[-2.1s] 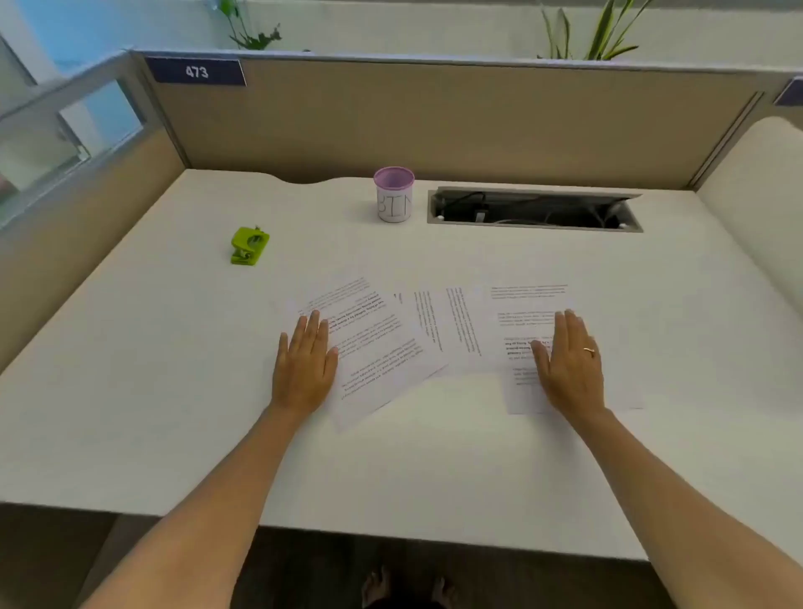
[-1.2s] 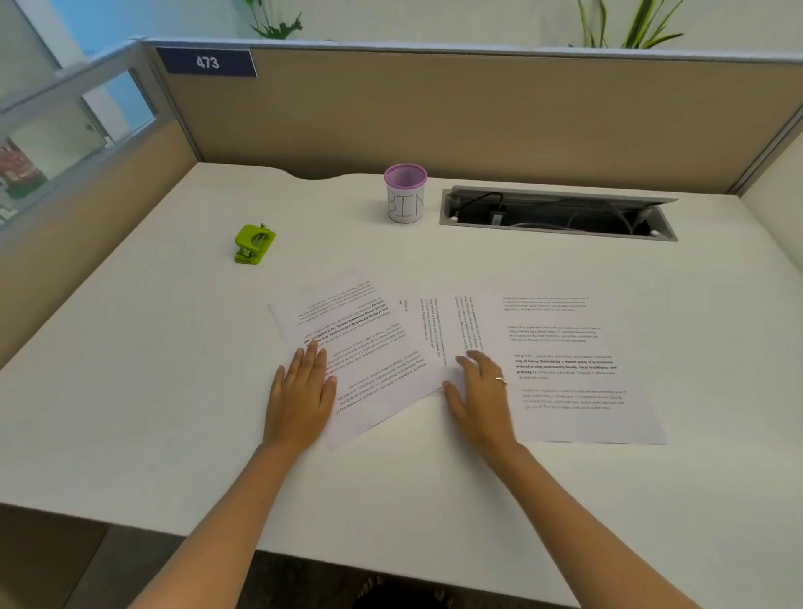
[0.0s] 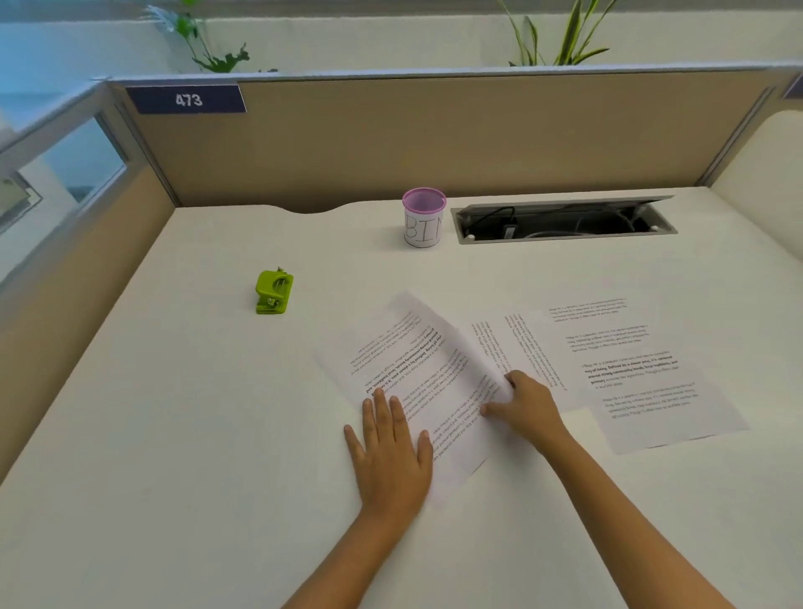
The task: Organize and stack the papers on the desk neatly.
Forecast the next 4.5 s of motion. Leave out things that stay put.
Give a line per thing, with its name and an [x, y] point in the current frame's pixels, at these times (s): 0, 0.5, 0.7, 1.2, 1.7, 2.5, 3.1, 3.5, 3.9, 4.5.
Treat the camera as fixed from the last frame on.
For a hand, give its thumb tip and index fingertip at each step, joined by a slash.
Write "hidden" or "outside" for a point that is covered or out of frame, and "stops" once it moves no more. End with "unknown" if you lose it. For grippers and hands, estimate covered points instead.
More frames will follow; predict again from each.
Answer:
printed paper sheet: [414, 383] [424, 343] [398, 323] [350, 301] [383, 373] [394, 384] [392, 436] [373, 493] hidden hidden
printed paper sheet: [517, 358] [517, 358] [517, 358] [517, 358] [495, 379] [523, 344] [437, 314] [411, 391] [406, 392] [402, 391]
printed paper sheet: [627, 364] [627, 364] [627, 364] [627, 364] [627, 364] [627, 364] [627, 364] [627, 364] [608, 368] [565, 351]
left hand: [422, 434]/[390, 406] [413, 345]/[370, 265] [396, 295]/[395, 248] [315, 297]/[313, 292] [360, 368]/[362, 362] [359, 373]/[365, 363] [357, 364]/[368, 368] [361, 372]/[366, 367] stops
right hand: [482, 408]/[501, 394] [507, 325]/[509, 321] [466, 276]/[469, 270] [542, 367]/[584, 349] [542, 383]/[582, 385] [549, 343]/[556, 341] [476, 296]/[477, 291] [435, 347]/[444, 338] [552, 361]/[602, 364] [544, 368]/[557, 353]

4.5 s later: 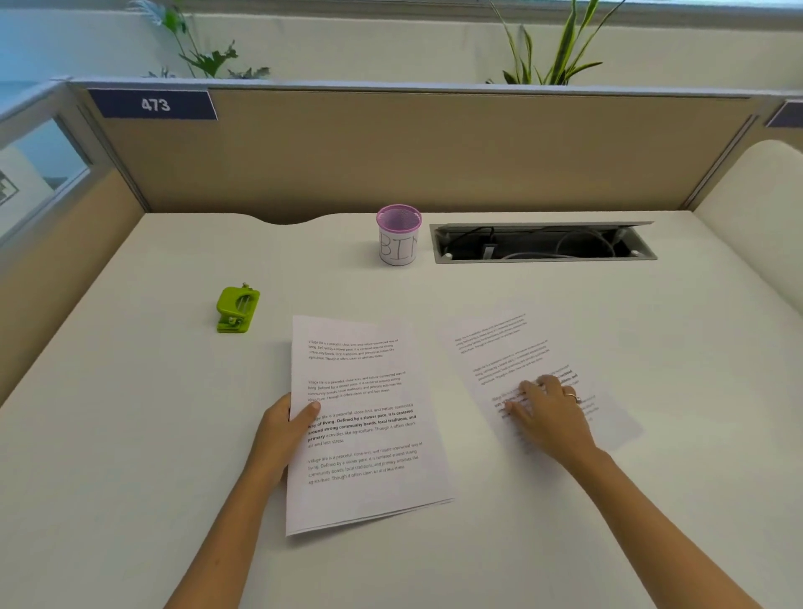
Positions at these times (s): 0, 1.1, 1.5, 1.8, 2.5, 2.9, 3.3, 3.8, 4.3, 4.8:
printed paper sheet: [364, 421] [360, 414] [324, 448] [346, 525] hidden hidden hidden hidden hidden hidden
printed paper sheet: [533, 383] [511, 347] [399, 375] [352, 421] [397, 329] [427, 351] [428, 359] [470, 380] [445, 361] [449, 303]
left hand: [317, 403]/[320, 394] [316, 400]/[321, 391] [307, 389]/[321, 400] [325, 395]/[325, 410] [364, 321]/[370, 303] [376, 333]/[385, 322] [372, 338]/[369, 316] [383, 299]/[393, 298] [351, 307]/[369, 300] [347, 304]/[356, 291]
right hand: [511, 403]/[526, 385] [547, 337]/[566, 339] [454, 368]/[460, 360] [407, 405]/[420, 393] [463, 314]/[454, 311] [469, 348]/[461, 341] [471, 352]/[465, 348] [502, 295]/[489, 294] [626, 272]/[528, 271] [509, 320]/[504, 306]

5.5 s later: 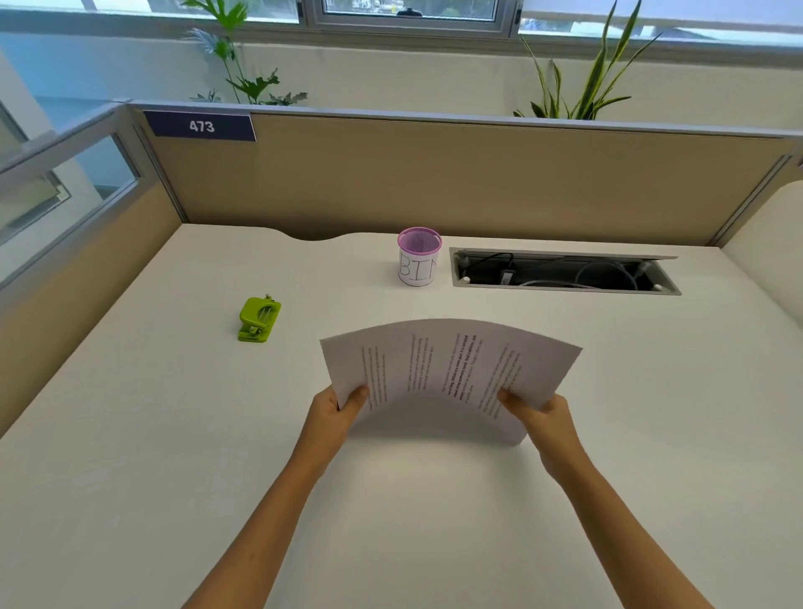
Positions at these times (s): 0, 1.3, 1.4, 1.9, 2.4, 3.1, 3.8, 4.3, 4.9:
printed paper sheet: [445, 367] [451, 311] [442, 341] [441, 358] [432, 374] [439, 328] [444, 368] [465, 345] [439, 349]
left hand: [364, 383]/[362, 368] [408, 322]/[411, 307] [412, 344]/[408, 328] [410, 363]/[404, 350] [395, 331]/[377, 249] [356, 331]/[366, 327] [372, 384]/[370, 371] [413, 395]/[409, 376] [344, 401]/[355, 388]
right hand: [500, 392]/[504, 375] [488, 324]/[486, 308] [477, 344]/[477, 333] [465, 377]/[470, 358] [488, 350]/[475, 349] [520, 337]/[511, 324] [498, 402]/[504, 382] [563, 357]/[587, 341] [477, 367]/[478, 356]

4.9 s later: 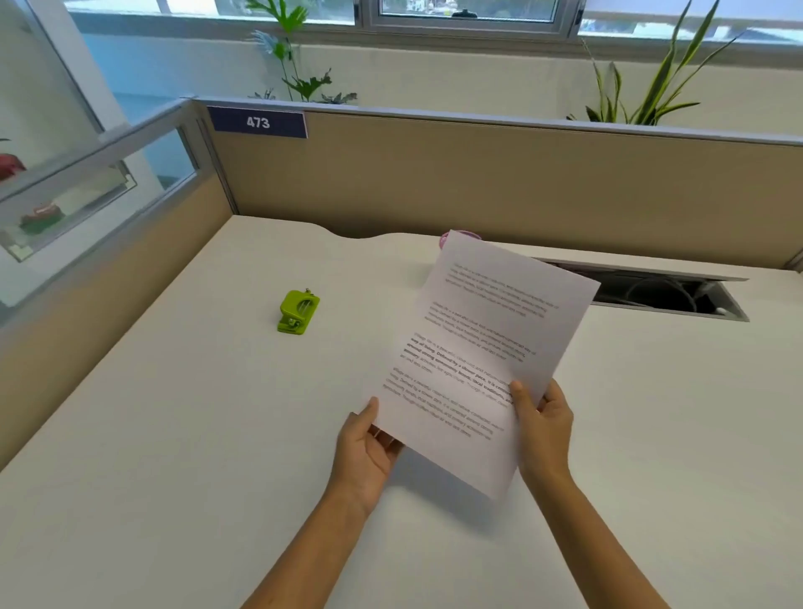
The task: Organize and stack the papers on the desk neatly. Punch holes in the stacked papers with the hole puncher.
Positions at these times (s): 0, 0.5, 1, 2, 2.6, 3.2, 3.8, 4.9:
printed paper sheet: [477, 358] [397, 394] [386, 397] [345, 383] [345, 384] stops
green hole puncher: [297, 311] [297, 311] [291, 320] [279, 367] [282, 369] stops
left hand: [376, 402]/[388, 389] [272, 311]/[270, 313] [288, 308]/[277, 314] [276, 355]/[261, 365] [280, 357]/[264, 367] [284, 363]/[275, 349] [282, 371]/[263, 368] [280, 368]/[268, 370]
right hand: [516, 380]/[518, 369] [434, 412]/[431, 413] [421, 410]/[420, 415] [383, 377]/[389, 391] [382, 379]/[390, 398] [380, 380]/[387, 397] [381, 380]/[392, 403] [381, 382]/[394, 406]

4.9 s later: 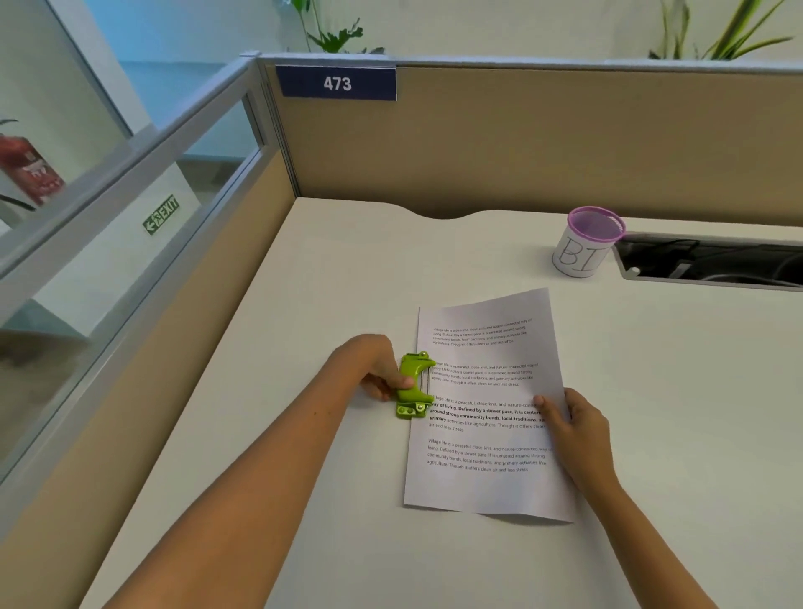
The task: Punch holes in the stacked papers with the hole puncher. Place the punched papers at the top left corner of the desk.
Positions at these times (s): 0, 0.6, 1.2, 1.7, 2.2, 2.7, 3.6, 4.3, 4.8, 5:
printed paper sheet: [487, 404] [521, 403] [631, 333] [632, 354] [608, 337] [513, 323] [322, 276] [328, 282] [320, 276] [318, 280]
left hand: [415, 384]/[396, 385] [423, 364]/[381, 349] [599, 350]/[605, 340] [619, 384]/[629, 376] [574, 396]/[563, 385] [472, 378]/[469, 363] [274, 302]/[262, 285] [280, 297]/[261, 291] [284, 290]/[265, 273] [336, 318]/[326, 303]
right hand: [538, 397]/[560, 425] [584, 403]/[584, 414] [763, 396]/[753, 371] [691, 421]/[714, 404] [657, 427]/[665, 415] [553, 400]/[556, 391] [330, 313]/[350, 296] [333, 313]/[370, 301] [317, 330]/[338, 298] [368, 380]/[378, 351]

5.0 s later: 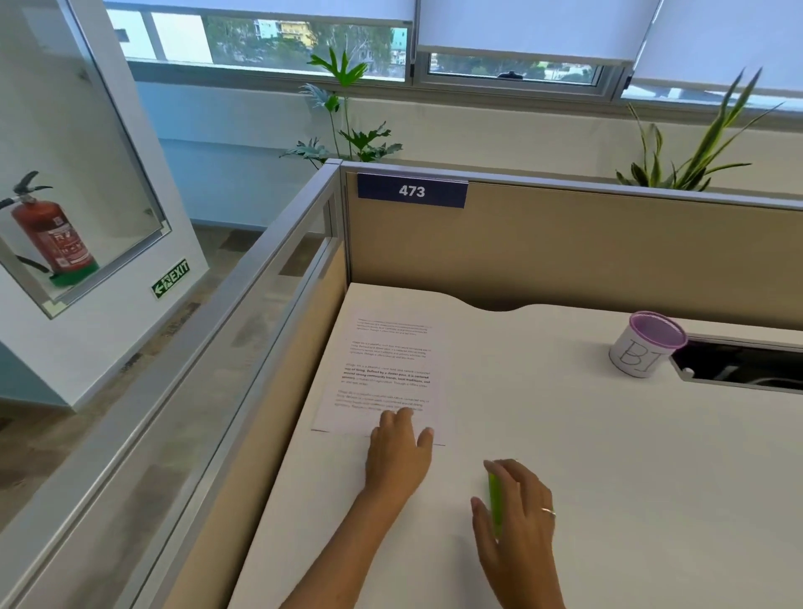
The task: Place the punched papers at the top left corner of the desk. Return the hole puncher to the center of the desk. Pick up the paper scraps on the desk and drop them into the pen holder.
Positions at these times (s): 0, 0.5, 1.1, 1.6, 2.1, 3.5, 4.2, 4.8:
green hole puncher: [496, 499] [515, 501] [486, 504] [563, 509] [506, 447] [493, 418] stops
left hand: [428, 424]/[410, 405] [520, 488]/[494, 474] [484, 501]/[484, 485] [592, 528]/[582, 499] [501, 444]/[500, 437] [474, 487]/[473, 458] [470, 531]/[467, 492] [471, 531]/[466, 492]
right hand: [480, 501]/[488, 467] [663, 603]/[653, 585] outside/[655, 591] outside/[658, 600] outside/[660, 603] [634, 578]/[617, 558] [531, 531]/[510, 517] [516, 557]/[502, 540]

